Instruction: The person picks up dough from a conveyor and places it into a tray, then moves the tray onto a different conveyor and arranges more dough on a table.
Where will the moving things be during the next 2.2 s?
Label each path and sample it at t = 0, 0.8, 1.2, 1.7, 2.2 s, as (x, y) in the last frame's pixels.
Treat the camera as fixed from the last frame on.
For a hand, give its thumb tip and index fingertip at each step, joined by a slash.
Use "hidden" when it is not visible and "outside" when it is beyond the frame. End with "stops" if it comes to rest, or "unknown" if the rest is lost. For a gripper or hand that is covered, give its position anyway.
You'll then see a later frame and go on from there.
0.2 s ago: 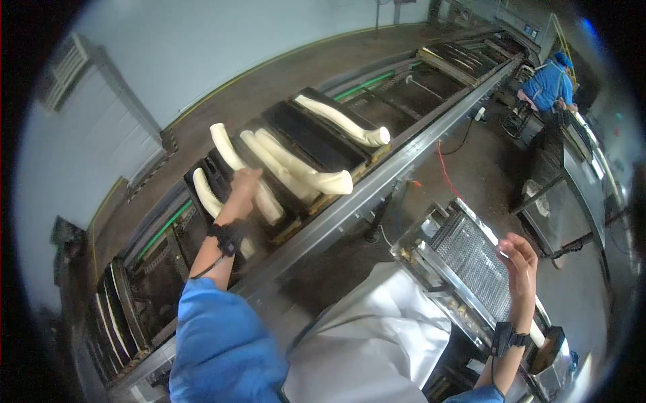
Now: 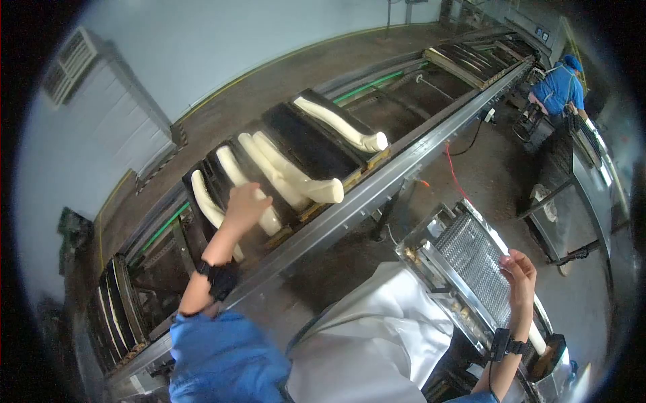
long pale dough log: (247, 189) (161, 288) stops
long pale dough log with thick end: (294, 173) (187, 144) (229, 204) (207, 227) (185, 241)
curved pale dough log: (535, 337) (511, 305) (501, 297) (504, 277) (532, 373)
left hand: (268, 197)/(253, 183) (202, 155)/(199, 134) (233, 206)/(228, 191) (217, 215)/(203, 208) (224, 255)/(227, 222)
right hand: (510, 259)/(510, 252) (489, 283)/(500, 268) (474, 275)/(484, 263) (509, 269)/(511, 259) (534, 400)/(534, 399)

